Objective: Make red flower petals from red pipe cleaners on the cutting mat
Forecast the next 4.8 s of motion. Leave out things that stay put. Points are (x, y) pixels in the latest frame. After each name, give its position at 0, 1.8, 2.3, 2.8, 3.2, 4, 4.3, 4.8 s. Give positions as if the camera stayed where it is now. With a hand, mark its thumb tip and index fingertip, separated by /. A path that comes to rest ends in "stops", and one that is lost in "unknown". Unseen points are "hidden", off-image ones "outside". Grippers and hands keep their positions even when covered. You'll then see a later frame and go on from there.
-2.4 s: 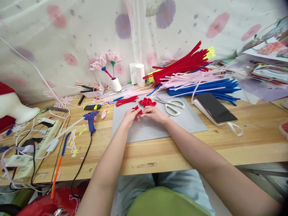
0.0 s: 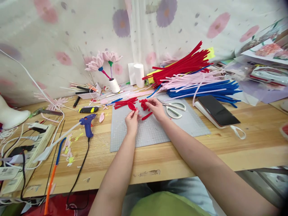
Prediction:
red pipe cleaner petal: (131, 106) (137, 103) (139, 103) hidden hidden hidden hidden hidden
short red pipe cleaner piece: (147, 116) (147, 116) (147, 116) (147, 116) (140, 115) (128, 111) stops
small bunch of short red pipe cleaner pieces: (134, 119) (134, 119) (134, 119) (134, 119) (139, 116) (121, 110) stops
left hand: (139, 109)/(138, 109) (137, 105)/(139, 107) (142, 110)/(141, 107) (142, 115)/(142, 112) (136, 118)/(136, 118) (122, 113)/(122, 113) (126, 107)/(126, 104) (154, 87)/(154, 84)
right hand: (145, 103)/(146, 102) (159, 102)/(155, 101) (154, 104)/(150, 103) (145, 108)/(140, 106) (147, 108)/(141, 107) (151, 91)/(151, 92) (163, 78)/(161, 79) (161, 79)/(159, 81)

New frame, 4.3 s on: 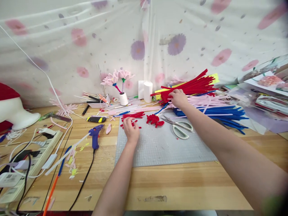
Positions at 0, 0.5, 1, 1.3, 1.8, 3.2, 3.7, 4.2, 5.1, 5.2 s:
long red pipe cleaner: hidden hidden hidden hidden (156, 103) (136, 120) (147, 122) (154, 134) (161, 123) (161, 123)
pair of long red pipe cleaners: hidden hidden hidden hidden (157, 102) (135, 122) (145, 124) (144, 128) (145, 113) (145, 113)
left hand: (134, 122)/(136, 119) (163, 105)/(163, 102) (169, 99)/(166, 99) (168, 100)/(167, 100) (142, 109)/(142, 111) (137, 131)/(139, 128) (144, 135)/(145, 133) (137, 136)/(138, 134) (118, 132)/(112, 126) (119, 132)/(114, 125)
right hand: (172, 97)/(169, 97) (169, 98)/(167, 99) (173, 97)/(170, 94) (175, 99)/(170, 96) (175, 97)/(171, 95) (141, 131)/(138, 133) (146, 127)/(145, 124) (151, 128)/(147, 127) (157, 121)/(149, 123) (156, 121)/(149, 124)

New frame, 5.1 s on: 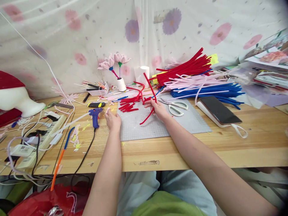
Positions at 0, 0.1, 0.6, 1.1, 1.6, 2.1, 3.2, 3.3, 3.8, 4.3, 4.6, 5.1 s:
long red pipe cleaner: (155, 102) (155, 102) (154, 116) (140, 110) (143, 106) (143, 114) (149, 110) (149, 110) (149, 112) (149, 112) (151, 113) (139, 121)
left hand: (116, 114)/(110, 109) (116, 113)/(112, 108) (131, 111)/(130, 105) (136, 115)/(141, 114) (142, 112)/(145, 113) (144, 113)/(148, 116) (145, 123)/(147, 124) (145, 122)/(147, 123) (146, 124)/(148, 125) (147, 125)/(149, 126) (149, 125)/(151, 126) (140, 114)/(142, 115)
right hand: (151, 99)/(145, 103) (150, 99)/(144, 104) (143, 107)/(144, 115) (145, 107)/(147, 109) (145, 107)/(146, 107) (143, 106)/(141, 109) (153, 99)/(151, 101) (154, 99)/(151, 100) (153, 99)/(152, 100) (152, 99)/(154, 100) (154, 99)/(157, 100) (142, 107)/(143, 108)

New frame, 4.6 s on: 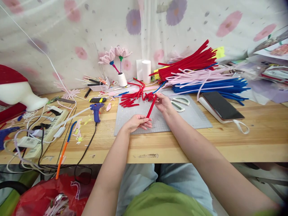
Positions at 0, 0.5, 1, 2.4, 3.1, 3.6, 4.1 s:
long red pipe cleaner: (151, 108) (139, 116) (133, 119) (141, 114) (135, 118) (139, 119) (139, 120)
short red pipe cleaner piece: (134, 105) (134, 105) (135, 105) (143, 104) (142, 107) (143, 113) (145, 112)
left hand: (149, 120)/(151, 121) (140, 109)/(142, 110) (132, 107)/(131, 106) (131, 109)/(131, 107) (133, 110)/(131, 106) (137, 111)/(134, 105) (136, 111)/(135, 106)
right hand: (155, 94)/(158, 95) (142, 103)/(143, 103) (139, 106)/(138, 105) (144, 107)/(141, 107) (142, 107)/(145, 106) (141, 112)/(143, 112) (140, 111)/(145, 111)

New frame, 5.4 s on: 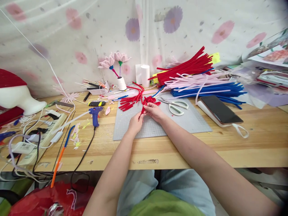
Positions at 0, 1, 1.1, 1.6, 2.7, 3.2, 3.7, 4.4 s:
long red pipe cleaner: (142, 113) (145, 112) (145, 112) (134, 113) (140, 102) (140, 101) (148, 100) (149, 100)
short red pipe cleaner piece: (144, 110) (147, 109) (147, 109) (142, 109) (141, 117) (141, 112) (143, 120) (145, 120)
left hand: (143, 115)/(146, 116) (144, 115)/(145, 118) (145, 115)/(145, 118) (136, 113)/(135, 111) (143, 112)/(142, 110) (139, 112)/(139, 112) unknown
right hand: (143, 106)/(147, 108) (148, 102)/(146, 105) (148, 102)/(147, 105) (146, 105)/(146, 105) (141, 112)/(141, 110) (144, 115)/(141, 108) (143, 111)/(141, 109) (142, 105)/(145, 109)

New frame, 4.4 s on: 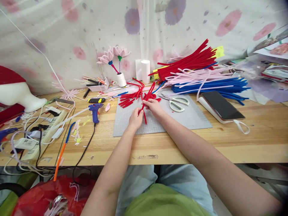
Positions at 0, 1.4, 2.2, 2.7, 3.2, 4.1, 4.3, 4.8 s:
long red pipe cleaner: (148, 96) (153, 95) (148, 92) (142, 101) (145, 103) (112, 101) (111, 101) (130, 97)
short red pipe cleaner piece: (145, 116) (146, 107) (143, 109) (142, 120) (134, 122) (119, 113) (120, 115) (130, 112)
short red pipe cleaner piece: hidden hidden hidden hidden hidden (124, 106) (126, 105) (137, 109)
left hand: (143, 110)/(143, 112) (145, 110)/(147, 112) (144, 109)/(145, 111) (146, 109)/(144, 112) (141, 111)/(139, 114) (116, 106)/(118, 110) (115, 107)/(117, 110) (133, 109)/(131, 110)
right hand: (142, 101)/(144, 105) (146, 100)/(148, 100) (143, 100)/(143, 102) (139, 103)/(145, 104) unknown

